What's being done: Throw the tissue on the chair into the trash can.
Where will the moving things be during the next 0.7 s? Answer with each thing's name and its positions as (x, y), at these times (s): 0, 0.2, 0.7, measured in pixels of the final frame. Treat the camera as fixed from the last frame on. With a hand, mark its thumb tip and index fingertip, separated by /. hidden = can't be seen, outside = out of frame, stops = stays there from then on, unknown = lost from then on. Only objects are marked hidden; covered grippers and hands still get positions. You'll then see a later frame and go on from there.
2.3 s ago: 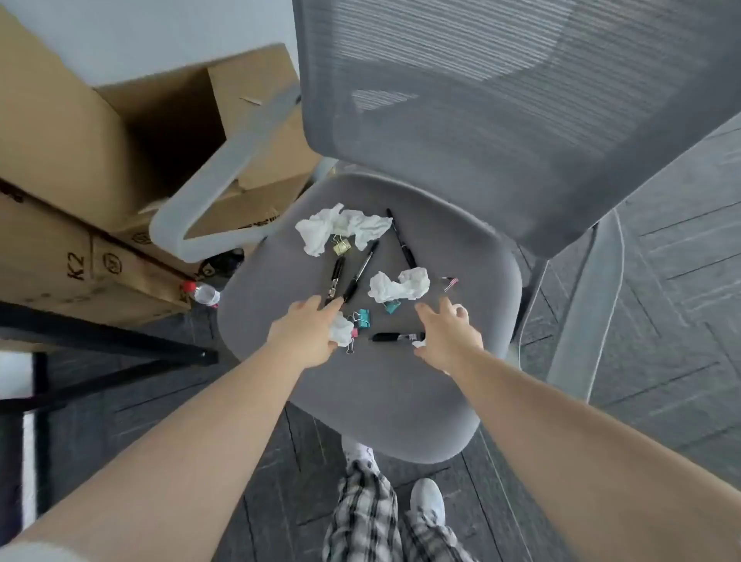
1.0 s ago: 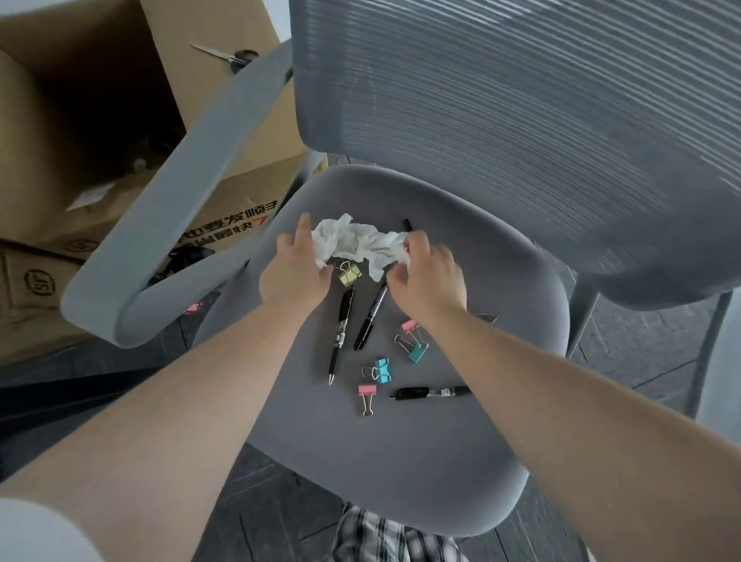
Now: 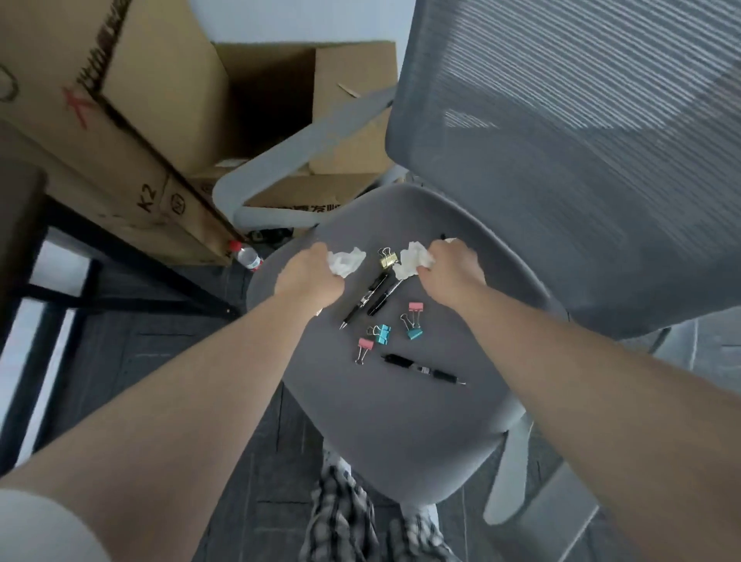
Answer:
crumpled white tissue: (345, 262) (317, 313) outside
crumpled white tissue: (412, 260) (406, 297) (237, 498)
left hand: (327, 275)/(322, 260) (298, 336)/(292, 317) outside
right hand: (430, 263)/(436, 260) (426, 305)/(429, 298) (235, 532)/(242, 514)

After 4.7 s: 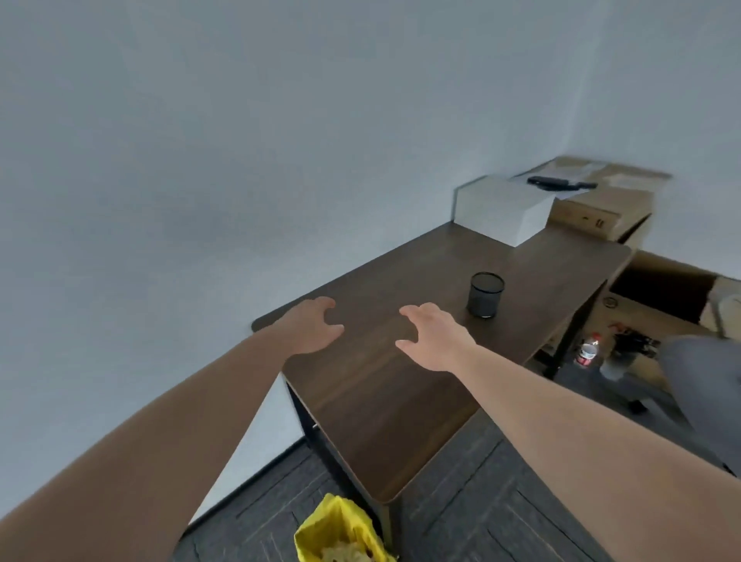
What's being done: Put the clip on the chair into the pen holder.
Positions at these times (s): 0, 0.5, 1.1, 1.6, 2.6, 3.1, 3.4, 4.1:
left hand: (343, 325)/(333, 300) (556, 325)/(542, 302) (711, 314)/(709, 297) outside outside outside outside outside
right hand: (396, 338)/(402, 308) (640, 352)/(642, 324) outside outside outside outside outside outside

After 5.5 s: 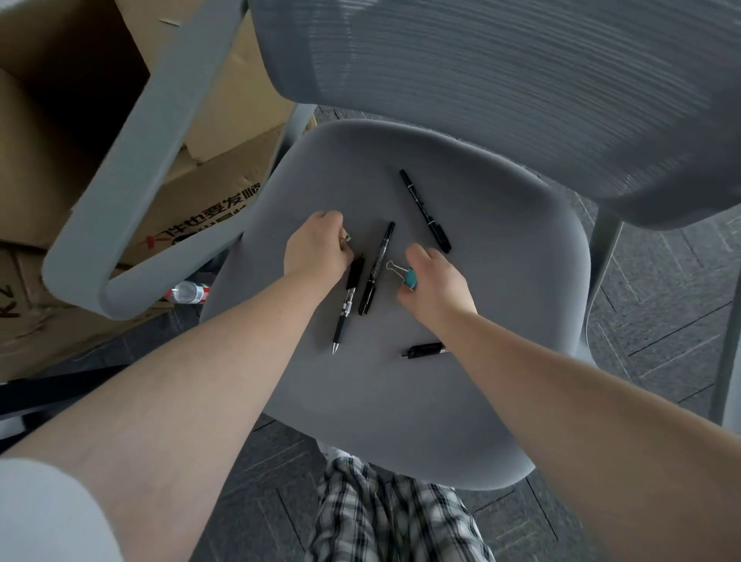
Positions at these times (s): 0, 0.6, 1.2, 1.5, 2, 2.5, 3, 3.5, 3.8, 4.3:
yellow binder clip: (345, 238) (158, 336) hidden hidden hidden hidden hidden outside hidden hidden
teal binder clip: (409, 278) (262, 265) hidden hidden hidden hidden hidden hidden hidden hidden
left hand: (339, 244)/(336, 240) (146, 347)/(112, 368) unknown
right hand: (410, 286)/(416, 273) (273, 278)/(261, 247) unknown

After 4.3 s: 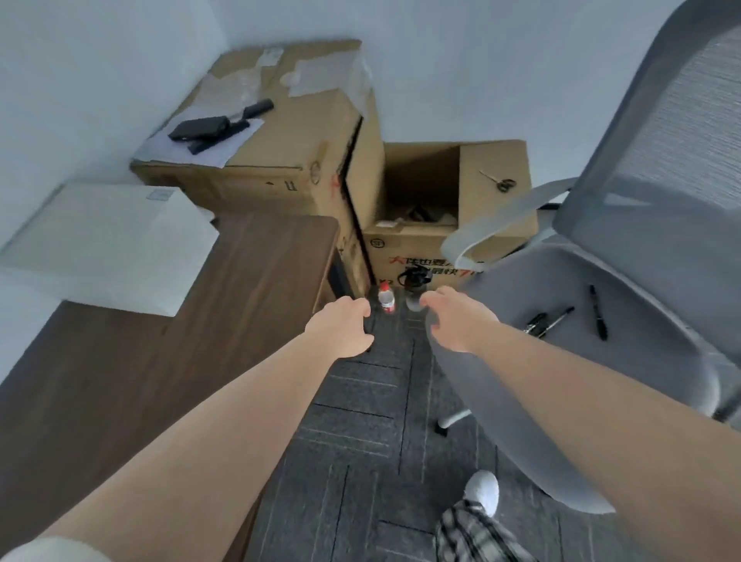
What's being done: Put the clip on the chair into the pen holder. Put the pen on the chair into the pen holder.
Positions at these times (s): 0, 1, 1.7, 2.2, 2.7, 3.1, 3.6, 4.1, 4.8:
black click pen: (534, 323) (541, 322) (560, 296) (557, 305) (519, 286) (455, 263) (220, 306) outside outside
black marker pen: (555, 322) (555, 322) (555, 322) (563, 309) (525, 287) hidden hidden hidden hidden
black marker pen: (597, 312) (597, 312) (597, 312) (582, 312) (562, 305) (514, 273) (313, 285) (78, 413) (5, 526)
black click pen: hidden (564, 386) (604, 315) (583, 313) (563, 304) (516, 271) (303, 289) (9, 446) outside
left hand: (369, 332)/(368, 308) (530, 335)/(525, 320) (567, 318)/(546, 308) (545, 316)/(542, 314) (516, 292)/(507, 295) (458, 266)/(450, 278) (230, 307)/(226, 330) outside outside
right hand: (437, 321)/(423, 303) (602, 397)/(590, 388) (609, 322)/(617, 325) (595, 327)/(600, 320) (579, 318)/(571, 316) (533, 289)/(527, 286) (324, 307)/(319, 314) (88, 437)/(63, 450) outside

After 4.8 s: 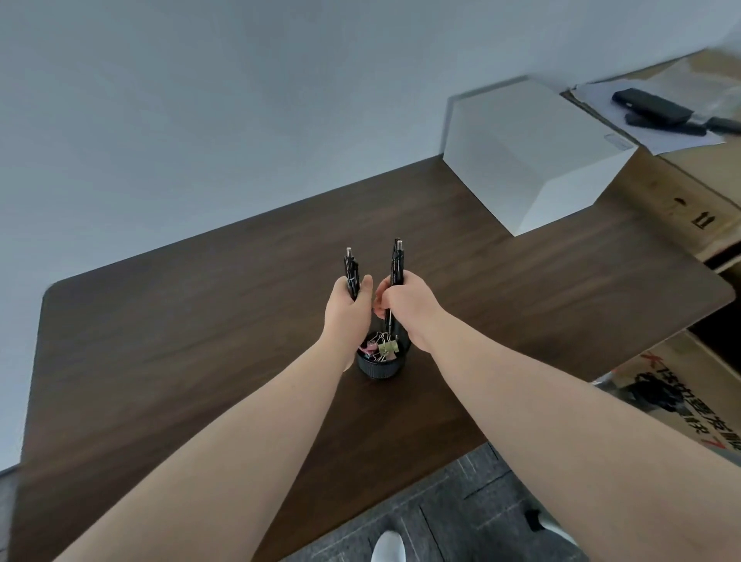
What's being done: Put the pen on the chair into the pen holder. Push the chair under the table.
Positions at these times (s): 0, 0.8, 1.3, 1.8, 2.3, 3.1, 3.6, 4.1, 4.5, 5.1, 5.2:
left hand: (366, 275)/(367, 292) (388, 290)/(371, 259) (489, 328)/(474, 284) outside outside outside outside outside outside outside outside
right hand: (391, 304)/(380, 295) (401, 298)/(405, 260) (530, 360)/(545, 312) outside outside outside outside outside outside outside outside

